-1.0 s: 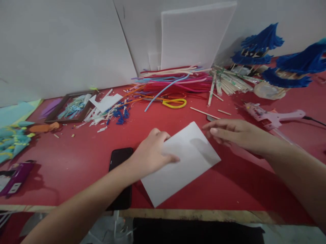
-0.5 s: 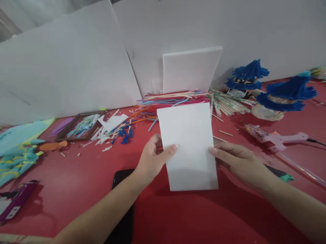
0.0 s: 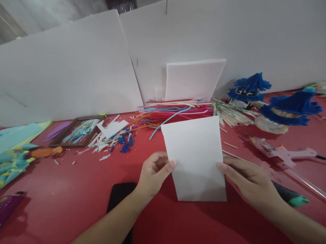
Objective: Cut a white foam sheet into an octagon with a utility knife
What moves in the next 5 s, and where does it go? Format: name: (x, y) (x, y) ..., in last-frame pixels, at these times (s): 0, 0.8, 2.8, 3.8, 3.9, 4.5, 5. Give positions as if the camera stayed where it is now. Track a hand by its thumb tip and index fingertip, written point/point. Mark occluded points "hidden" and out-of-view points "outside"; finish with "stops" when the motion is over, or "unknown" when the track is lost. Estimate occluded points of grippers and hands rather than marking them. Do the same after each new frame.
white foam sheet: (197, 160) (197, 164) (195, 193) (188, 152) (187, 152) (191, 141) (191, 142)
left hand: (177, 160)/(172, 159) (177, 160)/(173, 159) (173, 154)/(177, 163) (169, 155)/(170, 150) (168, 153)/(168, 148) (175, 161)/(168, 143) (175, 160)/(169, 144)

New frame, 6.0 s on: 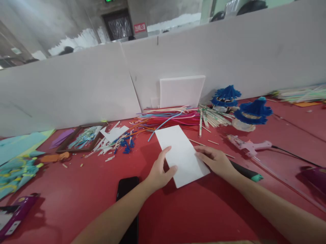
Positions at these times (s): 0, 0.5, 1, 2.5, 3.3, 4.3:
white foam sheet: (181, 155) (179, 170) (178, 168) (170, 170) stops
black and green utility knife: (237, 167) (237, 167) (228, 163) (210, 177) (209, 181) (209, 181)
left hand: (178, 166)/(169, 147) (162, 148)/(153, 140) (193, 190)/(195, 182) (196, 184)/(190, 165) (194, 183)/(190, 164) (193, 184)/(191, 164)
right hand: (193, 152)/(191, 148) (189, 163)/(186, 156) (224, 164)/(217, 158) (210, 180)/(198, 168) (210, 183)/(198, 170) (212, 185)/(199, 171)

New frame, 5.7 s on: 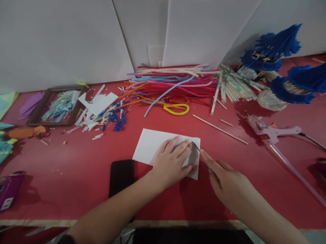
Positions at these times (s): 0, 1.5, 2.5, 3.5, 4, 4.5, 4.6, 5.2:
white foam sheet: (167, 151) (168, 150) (168, 166) (174, 160) stops
black and green utility knife: (212, 171) (240, 200) (221, 180) (221, 172) stops
left hand: (192, 164)/(191, 144) (181, 169)/(187, 136) (187, 188)/(187, 149) (193, 178)/(191, 146) (195, 176)/(193, 146) stops
right hand: (211, 170)/(198, 152) (230, 187)/(229, 166) (215, 174)/(204, 155) (216, 169)/(202, 153) stops

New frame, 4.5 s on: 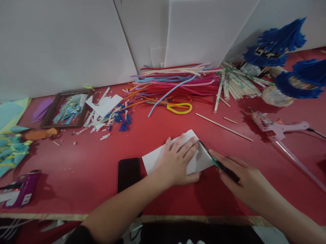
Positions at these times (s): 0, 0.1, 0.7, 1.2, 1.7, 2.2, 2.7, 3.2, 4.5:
white foam sheet: (178, 157) (178, 157) (178, 157) (178, 157) (178, 157) (178, 157) (179, 157) (176, 164) (184, 173)
black and green utility knife: (224, 169) (226, 170) (224, 170) (224, 169) (224, 170) (236, 189) (251, 204) (230, 172) (220, 164)
left hand: (200, 173)/(198, 144) (200, 173)/(197, 144) (200, 174)/(197, 145) (201, 174)/(198, 144) (199, 172)/(197, 144) (201, 172)/(196, 144) (199, 171)/(195, 142) (201, 167)/(187, 138) (204, 167)/(192, 138)
right hand: (222, 167)/(207, 152) (222, 167)/(206, 152) (221, 167)/(205, 152) (223, 168)/(206, 153) (224, 170)/(206, 154) (237, 188)/(217, 166) (250, 204)/(229, 181) (226, 168)/(211, 152) (220, 163)/(203, 149)

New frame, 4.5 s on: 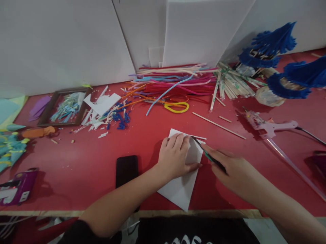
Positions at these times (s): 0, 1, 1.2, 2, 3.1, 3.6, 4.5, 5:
white foam sheet: (179, 169) (179, 169) (179, 169) (179, 169) (186, 169) (189, 169) stops
black and green utility knife: (214, 161) (213, 161) (214, 162) (227, 183) (218, 149) (207, 159) (204, 159) (204, 160)
thin white foam strip: (194, 137) (194, 136) (194, 136) (194, 136) (175, 131) (173, 135) stops
small white foam triangle: hidden hidden hidden (201, 144) (200, 123) stops
left hand: (199, 164)/(188, 136) (193, 154)/(190, 136) (193, 154)/(189, 136) (192, 153)/(188, 135) (183, 152)/(171, 133) (185, 157)/(185, 142) stops
right hand: (214, 160)/(198, 146) (212, 160)/(197, 147) (213, 161)/(199, 148) (227, 183)/(209, 162) (213, 150)/(202, 135) (206, 158)/(192, 142) (203, 157)/(190, 143) (204, 159)/(191, 145)

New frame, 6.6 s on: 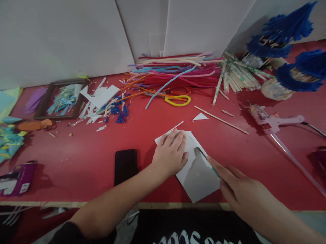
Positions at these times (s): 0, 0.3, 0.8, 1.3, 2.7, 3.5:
white foam sheet: (189, 164) (189, 164) (189, 164) (192, 159) (196, 140) (196, 141)
black and green utility knife: (219, 176) (222, 180) (233, 185) (235, 159) (198, 153) (197, 157)
thin white foam strip: (173, 129) (173, 129) (173, 129) (165, 128) (157, 144) (157, 144)
left hand: (186, 151)/(185, 135) (185, 151)/(185, 135) (185, 151)/(185, 135) (181, 148)/(170, 124) (185, 152)/(179, 134) (183, 150)/(178, 133)
right hand: (222, 178)/(203, 157) (225, 182)/(205, 161) (234, 184)/(212, 165) (231, 161)/(223, 144) (198, 154)/(186, 138) (200, 161)/(187, 143)

